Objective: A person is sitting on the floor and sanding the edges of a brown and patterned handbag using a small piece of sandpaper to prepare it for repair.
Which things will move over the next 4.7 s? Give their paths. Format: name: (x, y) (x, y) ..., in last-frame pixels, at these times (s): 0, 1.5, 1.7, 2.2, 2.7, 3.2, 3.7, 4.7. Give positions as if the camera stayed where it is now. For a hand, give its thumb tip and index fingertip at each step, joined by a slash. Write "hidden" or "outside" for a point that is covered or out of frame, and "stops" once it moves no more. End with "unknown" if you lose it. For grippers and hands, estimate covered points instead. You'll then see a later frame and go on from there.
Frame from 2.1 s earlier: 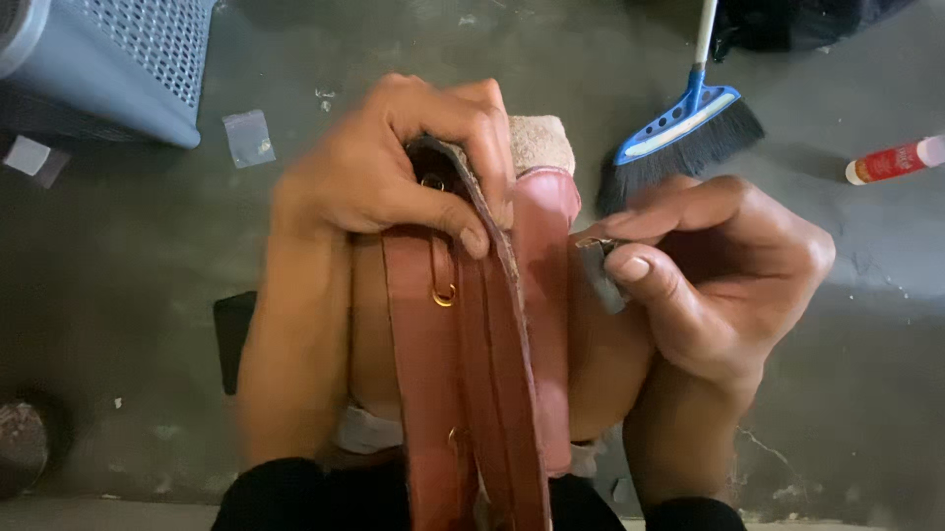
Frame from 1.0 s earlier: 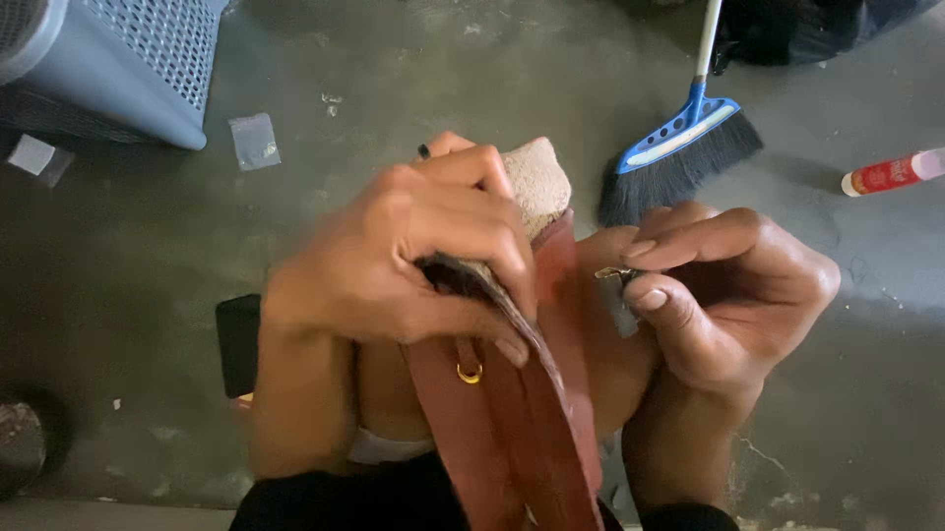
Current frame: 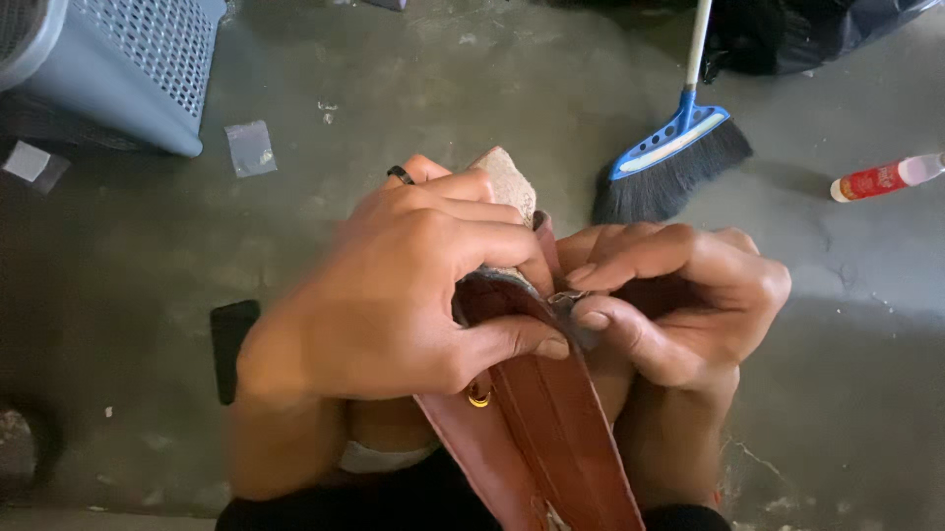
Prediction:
brown and patterned handbag: (529, 401) (527, 397) (526, 399) (525, 395) (522, 396) (521, 389) (517, 389) (510, 384)
small grey piece of sandpaper: (570, 316) (562, 309) (557, 307) (560, 308) (547, 301) (560, 306) (568, 297) (596, 320)
left hand: (570, 351)/(533, 312) (544, 313)/(538, 297) (546, 315)/(534, 296) (542, 315)/(535, 294) (542, 313)/(531, 294) (545, 308)/(528, 297) (551, 313)/(524, 311) (543, 328)/(514, 324)
right hand: (584, 308)/(593, 276) (570, 307)/(579, 277) (571, 307)/(575, 276) (567, 307)/(577, 276) (559, 302)/(573, 274) (566, 311)/(581, 279) (588, 285)/(602, 270) (602, 318)/(619, 277)

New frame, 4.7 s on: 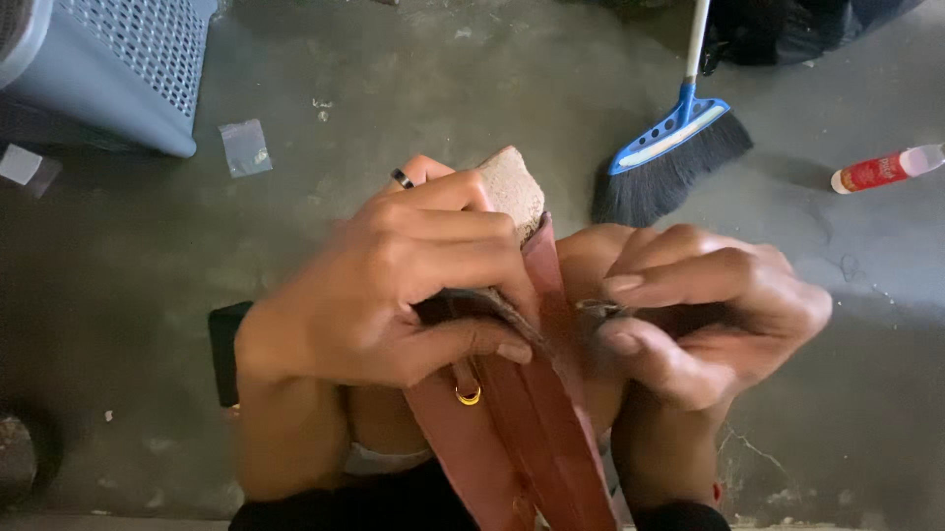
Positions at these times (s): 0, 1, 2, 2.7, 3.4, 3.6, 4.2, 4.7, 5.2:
small grey piece of sandpaper: (598, 327) (538, 335) (536, 320) (534, 321) (535, 322) (532, 322) (542, 331) stops
left hand: (544, 338)/(514, 333) (539, 337)/(511, 322) (534, 334)/(502, 310) (532, 332)/(508, 316) (537, 335)/(509, 312) (536, 335)/(513, 312) (532, 329)/(509, 315) (536, 334)/(509, 319) (543, 337)/(518, 313)
right hand: (604, 325)/(621, 283) (538, 330)/(562, 308) (549, 313)/(561, 286) (550, 317)/(556, 291) (545, 310)/(563, 289) (549, 318)/(562, 297) (556, 335)/(565, 305) (552, 324)/(567, 302) (547, 324)/(562, 298)

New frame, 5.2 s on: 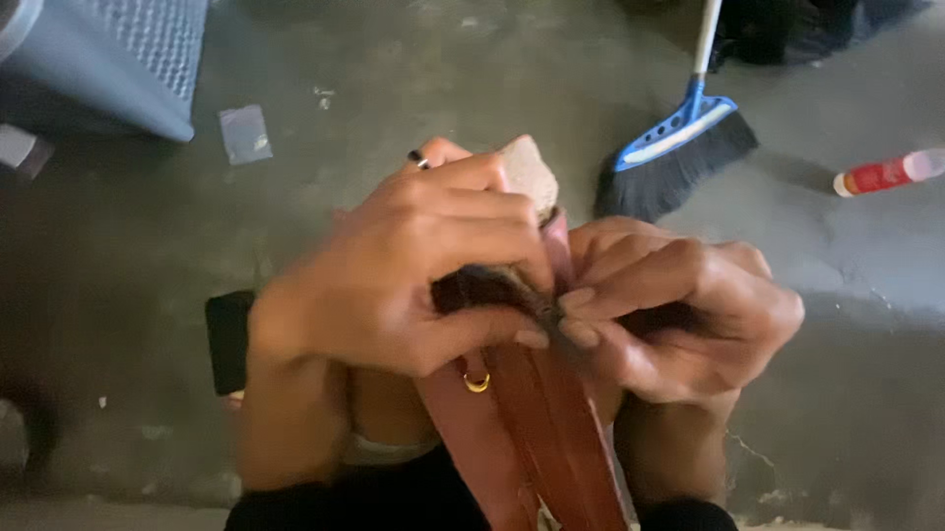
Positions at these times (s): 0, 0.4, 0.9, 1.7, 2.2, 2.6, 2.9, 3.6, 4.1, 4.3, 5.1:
brown and patterned handbag: (518, 386) (512, 386) (516, 386) (520, 385) (515, 381) (504, 377) (499, 374) (501, 377) (490, 377) (476, 372) (461, 373)
small grey piece of sandpaper: (558, 324) (536, 305) (543, 309) (556, 311) (576, 361) (557, 364) (564, 356) (547, 338) (611, 280) (702, 315) (596, 350)
left hand: (556, 335)/(529, 310) (549, 326)/(523, 308) (550, 329)/(519, 308) (551, 333)/(523, 312) (530, 331)/(514, 331) (535, 334)/(511, 328) (533, 335)/(502, 316) (538, 336)/(517, 320) (528, 332)/(509, 319) (509, 333)/(501, 309) (489, 337)/(493, 303)
right hand: (561, 322)/(576, 295) (553, 300)/(565, 283) (568, 310)/(569, 290) (574, 316)/(580, 292) (590, 356)/(608, 334) (571, 363)/(586, 345) (572, 337)/(593, 320) (553, 326)/(571, 309) (635, 268)/(640, 236) (739, 308)/(735, 269) (613, 372)/(626, 345)

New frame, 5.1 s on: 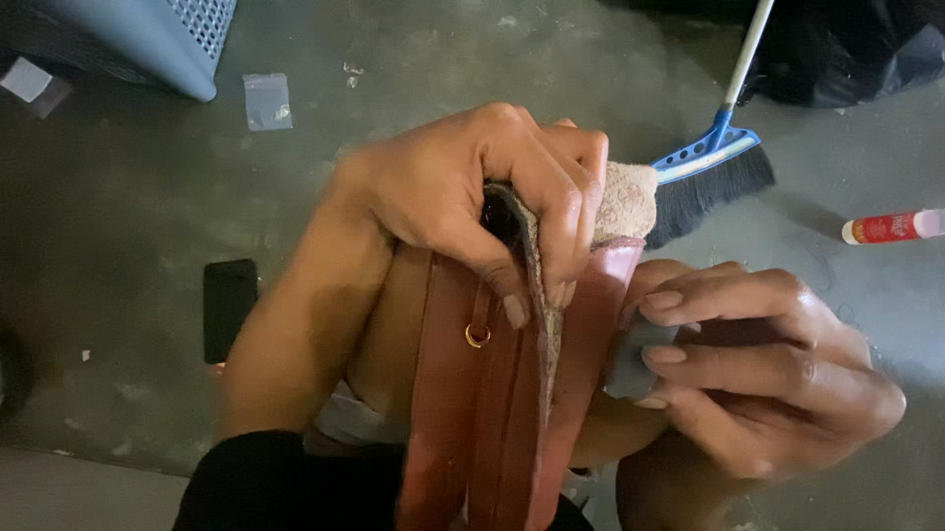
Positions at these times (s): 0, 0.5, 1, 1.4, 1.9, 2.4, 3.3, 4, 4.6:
brown and patterned handbag: (505, 366) (523, 368) (524, 366) (524, 365) (527, 364) (528, 363) (533, 358) stops
small grey piece of sandpaper: (635, 361) (644, 368) (652, 369) (654, 370) (654, 369) (632, 343) (606, 298) (596, 282) (591, 320)
left hand: (538, 334)/(547, 300) (570, 377)/(548, 309) (578, 283)/(541, 294) (587, 294)/(545, 295) (561, 387)/(549, 308) (573, 367)/(562, 316) (587, 301)/(570, 269) (583, 289)/(577, 246) (588, 285)/(585, 257)
right hand: (650, 386)/(668, 360) (666, 387)/(669, 358) (679, 378)/(681, 358) (684, 376)/(682, 356) (680, 378)/(682, 351) (628, 367)/(668, 322) (626, 327)/(646, 260) (597, 311)/(627, 253) (607, 332)/(625, 273)

